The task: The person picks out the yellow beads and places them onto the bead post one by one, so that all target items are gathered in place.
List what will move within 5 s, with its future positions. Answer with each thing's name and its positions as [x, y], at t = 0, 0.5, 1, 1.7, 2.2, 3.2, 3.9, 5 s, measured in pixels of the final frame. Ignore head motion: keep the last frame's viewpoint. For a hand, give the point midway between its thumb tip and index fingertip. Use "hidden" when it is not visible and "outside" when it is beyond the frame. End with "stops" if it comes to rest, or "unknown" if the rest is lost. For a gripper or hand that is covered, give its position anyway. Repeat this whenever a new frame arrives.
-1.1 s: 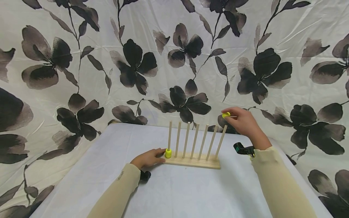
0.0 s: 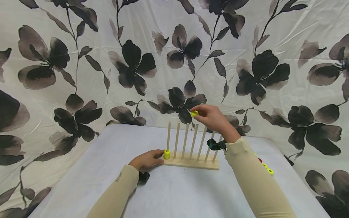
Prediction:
yellow bead: [195, 114] [184, 114] [176, 116] [171, 119] [170, 121] [167, 150] stops
right hand: [187, 114] [178, 114] [169, 117] [164, 119] [164, 120] [164, 122] [169, 120] [203, 113]

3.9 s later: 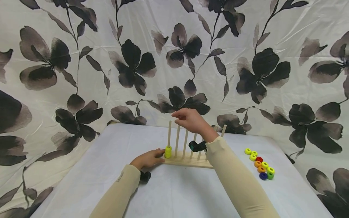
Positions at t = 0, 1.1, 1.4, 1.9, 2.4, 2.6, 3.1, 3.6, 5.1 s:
yellow bead: [253, 157] [253, 157] [253, 157] [253, 157] [253, 157] [253, 157] [253, 157] [253, 157] [248, 142]
right hand: [169, 119] [204, 112] [216, 116] [229, 131] [238, 140] [240, 144] [246, 152] [247, 156] [238, 142]

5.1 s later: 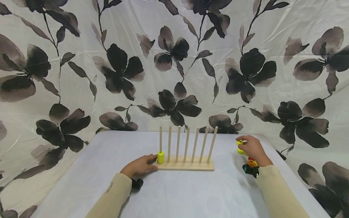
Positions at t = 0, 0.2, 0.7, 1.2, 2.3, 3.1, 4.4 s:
yellow bead: [240, 143] [238, 141] [233, 133] [229, 127] [211, 116] [193, 118] [169, 120]
right hand: [231, 142] [228, 140] [224, 133] [220, 127] [203, 117] [184, 120] [162, 121]

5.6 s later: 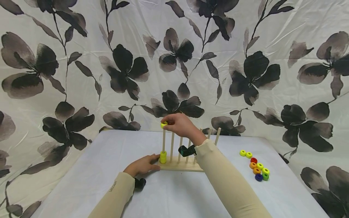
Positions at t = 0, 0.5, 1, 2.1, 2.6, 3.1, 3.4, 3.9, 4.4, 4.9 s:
yellow bead: [164, 125] [163, 151] stops
right hand: [158, 125] [158, 126] [169, 123] [202, 119] [216, 124] [228, 132] [234, 138] [244, 148] [253, 161] [257, 168]

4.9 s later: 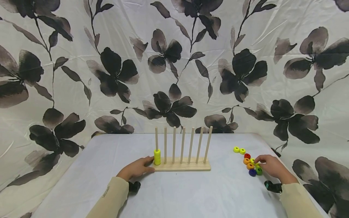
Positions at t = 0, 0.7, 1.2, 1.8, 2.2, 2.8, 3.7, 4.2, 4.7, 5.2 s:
yellow bead: [258, 166] [260, 165] [262, 165] [256, 157] [245, 150] [234, 144] [220, 135] [211, 131] [199, 127] [187, 124]
right hand: [251, 164] [252, 167] [253, 165] [247, 157] [236, 151] [226, 144] [212, 136] [203, 132] [192, 129] [180, 125]

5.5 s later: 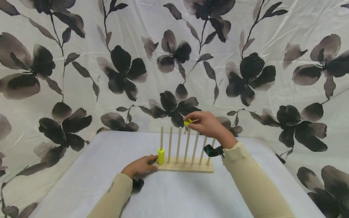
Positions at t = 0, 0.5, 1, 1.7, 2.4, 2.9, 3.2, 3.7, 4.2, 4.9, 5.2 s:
yellow bead: [188, 122] [179, 121] [172, 121] [162, 124] [162, 127] [162, 128] [162, 128] [161, 148] stops
right hand: [181, 123] [173, 122] [165, 122] [156, 125] [156, 127] [156, 128] [156, 128] [156, 128] [163, 128] [190, 127] [203, 128]

